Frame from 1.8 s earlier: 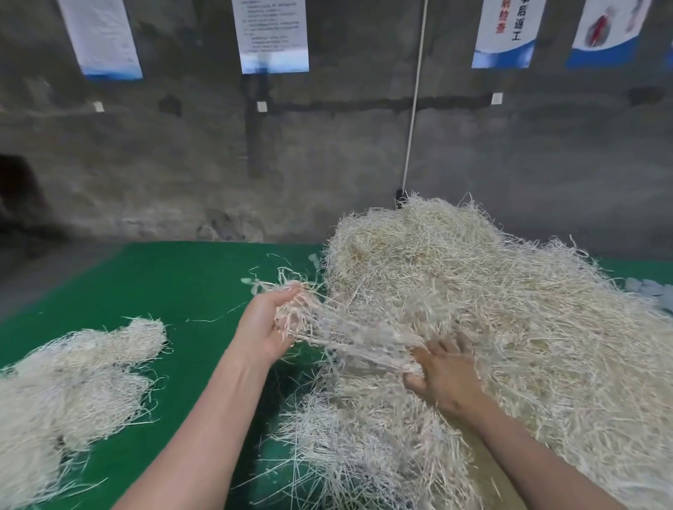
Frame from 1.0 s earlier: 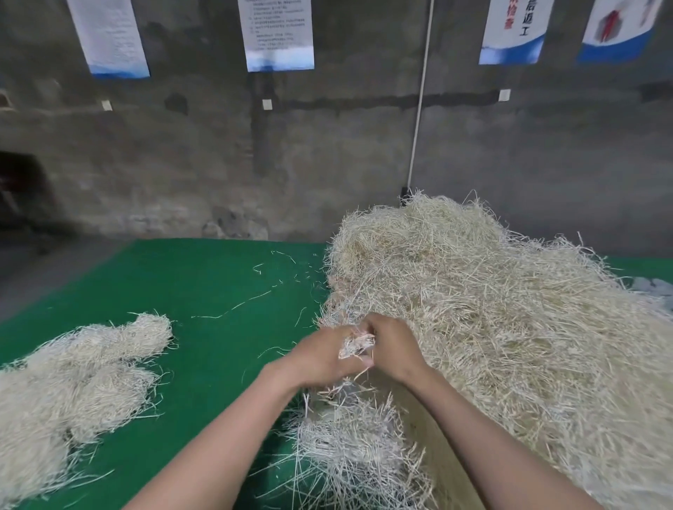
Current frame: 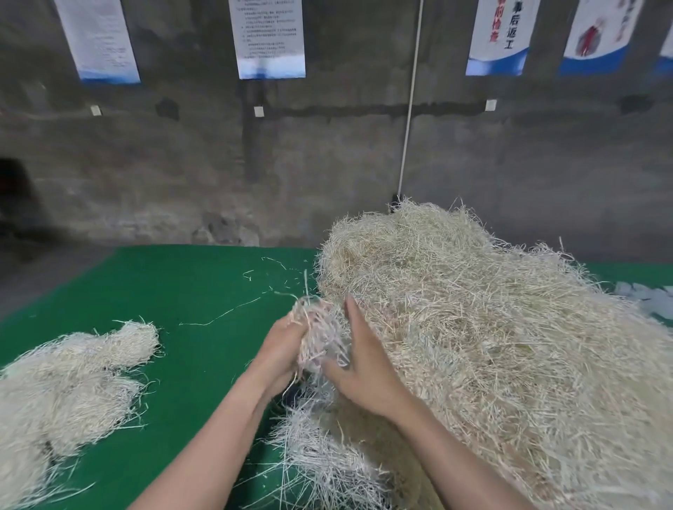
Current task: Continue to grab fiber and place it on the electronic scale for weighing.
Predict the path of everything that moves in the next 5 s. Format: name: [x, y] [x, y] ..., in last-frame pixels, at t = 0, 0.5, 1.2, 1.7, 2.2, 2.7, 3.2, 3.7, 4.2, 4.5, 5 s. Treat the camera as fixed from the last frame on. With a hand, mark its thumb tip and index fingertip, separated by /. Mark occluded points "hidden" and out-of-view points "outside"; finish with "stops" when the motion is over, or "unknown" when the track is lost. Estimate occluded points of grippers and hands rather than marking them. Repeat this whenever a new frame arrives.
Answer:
round bundle of pale fiber: hidden outside outside outside outside outside outside outside outside outside [314, 443]
small tuft of pale fiber: [321, 332] [306, 335] [283, 465] hidden hidden hidden hidden hidden hidden hidden hidden
left hand: [316, 321]/[330, 314] [298, 326]/[302, 325] [267, 456]/[281, 399] outside outside [240, 505]/[254, 496] outside/[259, 509] outside outside [226, 483]/[277, 464] [308, 389]/[321, 382]
right hand: [316, 363]/[342, 295] [338, 348]/[326, 307] [287, 460]/[290, 443] outside outside outside/[344, 484] outside/[331, 503] outside outside outside/[298, 467] [300, 371]/[347, 318]

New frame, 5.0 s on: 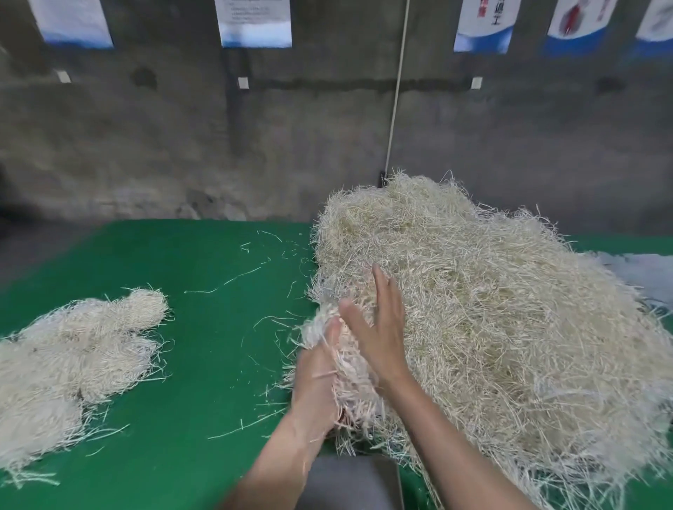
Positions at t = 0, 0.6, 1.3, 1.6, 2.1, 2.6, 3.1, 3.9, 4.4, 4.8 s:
round bundle of pale fiber: [345, 358] [346, 326] [310, 357] [341, 325] [335, 370] [349, 329] [326, 345] [344, 331] [330, 360] [341, 349]
left hand: [335, 320]/[342, 319] [295, 295]/[326, 313] [240, 380]/[248, 339] [299, 309]/[316, 309] [333, 315]/[345, 311] [328, 302]/[350, 312] [308, 295]/[319, 312] [332, 297]/[339, 321] [316, 331]/[332, 340] [298, 298]/[307, 317]
right hand: [334, 300]/[368, 261] [360, 280]/[365, 268] [282, 343]/[283, 306] [360, 285]/[356, 276] [312, 308]/[318, 275] [359, 293]/[354, 282] [321, 319]/[310, 287] [360, 308]/[353, 298] [334, 323]/[332, 340] [362, 314]/[353, 307]

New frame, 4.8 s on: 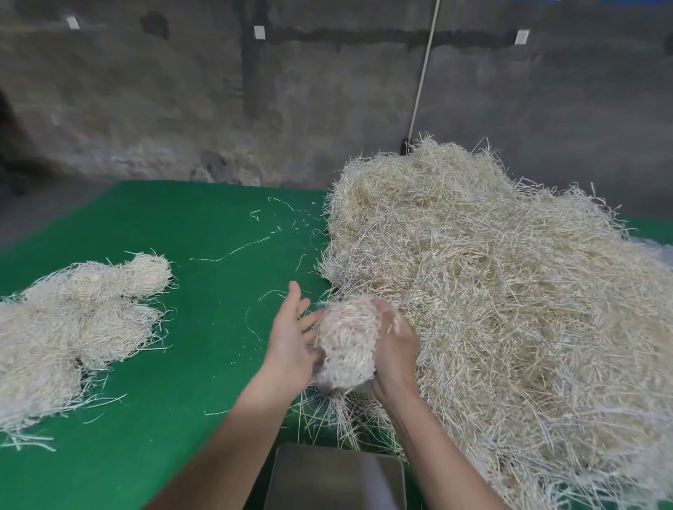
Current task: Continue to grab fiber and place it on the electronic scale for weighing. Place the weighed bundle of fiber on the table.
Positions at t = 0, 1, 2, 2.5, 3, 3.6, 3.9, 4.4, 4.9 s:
round bundle of pale fiber: [348, 342] [329, 363] [136, 372] [140, 279] [132, 299] [112, 296] [104, 305] [104, 281] hidden
left hand: [301, 281]/[312, 300] [327, 313]/[337, 335] [174, 379]/[179, 371] [144, 319]/[153, 293] [121, 305]/[129, 308] [127, 322]/[142, 311] [116, 337]/[135, 314] [236, 336]/[243, 332] [404, 342]/[377, 294]
right hand: [374, 302]/[364, 294] [337, 308]/[334, 311] [189, 353]/[184, 360] [164, 378]/[161, 347] [171, 369]/[167, 352] [172, 380]/[165, 351] [171, 381]/[166, 351] [267, 306]/[272, 275] [457, 352]/[434, 302]

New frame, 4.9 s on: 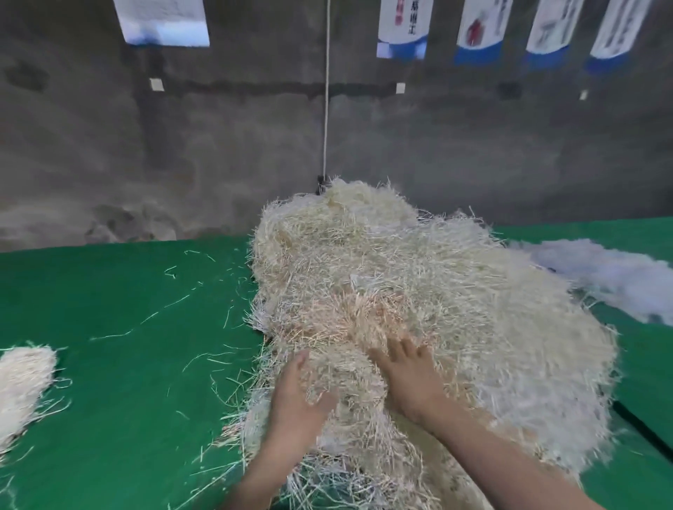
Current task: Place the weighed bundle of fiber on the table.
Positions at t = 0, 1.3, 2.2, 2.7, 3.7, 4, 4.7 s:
loose clump of pale fiber: hidden [254, 233] [244, 215] [318, 282] [281, 212] [337, 290] [284, 229]
left hand: [340, 388]/[307, 342] [272, 243]/[241, 238] [256, 235]/[261, 218] [316, 322]/[306, 321] [314, 216]/[313, 210] [317, 294]/[326, 304] [290, 223]/[296, 216]
right hand: [394, 381]/[365, 336] [362, 337]/[360, 320] [319, 286]/[340, 231] [340, 275]/[320, 249] [374, 334]/[373, 297] [367, 305]/[361, 273] [396, 348]/[380, 314]

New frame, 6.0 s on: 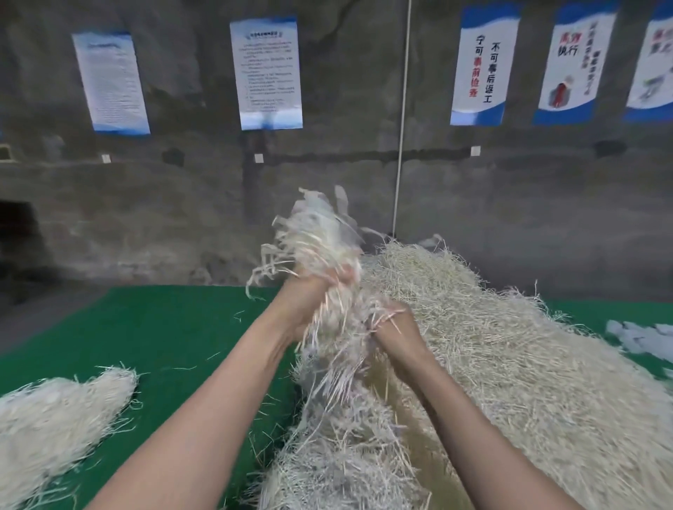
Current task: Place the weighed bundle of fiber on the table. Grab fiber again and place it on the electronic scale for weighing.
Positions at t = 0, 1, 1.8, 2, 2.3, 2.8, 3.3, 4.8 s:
loose clump of pale fiber: [324, 263] [343, 296] outside outside outside outside outside outside
left hand: [355, 276]/[357, 269] [358, 327]/[358, 333] outside outside outside outside outside [322, 468]/[328, 444]
right hand: [356, 320]/[355, 321] [338, 296]/[336, 295] [207, 507]/[246, 489] outside outside outside outside [419, 475]/[397, 448]

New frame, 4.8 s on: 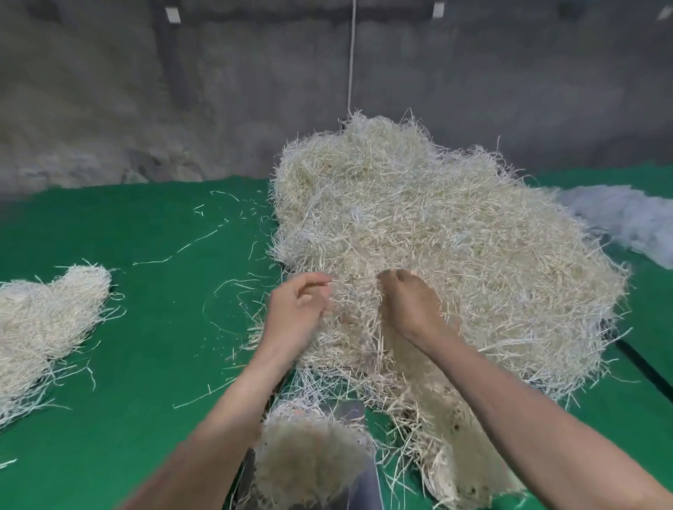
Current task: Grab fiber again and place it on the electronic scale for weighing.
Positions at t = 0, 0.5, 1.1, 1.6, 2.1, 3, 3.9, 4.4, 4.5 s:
straggly handful of pale fiber: hidden hidden [370, 232] [334, 158] [272, 154] [310, 187] [308, 142] stops
left hand: [329, 291]/[332, 274] [396, 221]/[381, 185] [363, 257]/[360, 218] [343, 194]/[348, 178] [288, 152]/[295, 147] [279, 188]/[294, 192] [313, 142]/[324, 146] [300, 145]/[304, 149] [315, 139]/[319, 145]
right hand: [401, 294]/[382, 279] [400, 168]/[389, 164] [390, 230]/[372, 211] [355, 158]/[349, 128] [377, 230]/[392, 203] [370, 227]/[383, 200] [338, 228]/[327, 221] [353, 220]/[360, 228] [347, 179]/[368, 165]

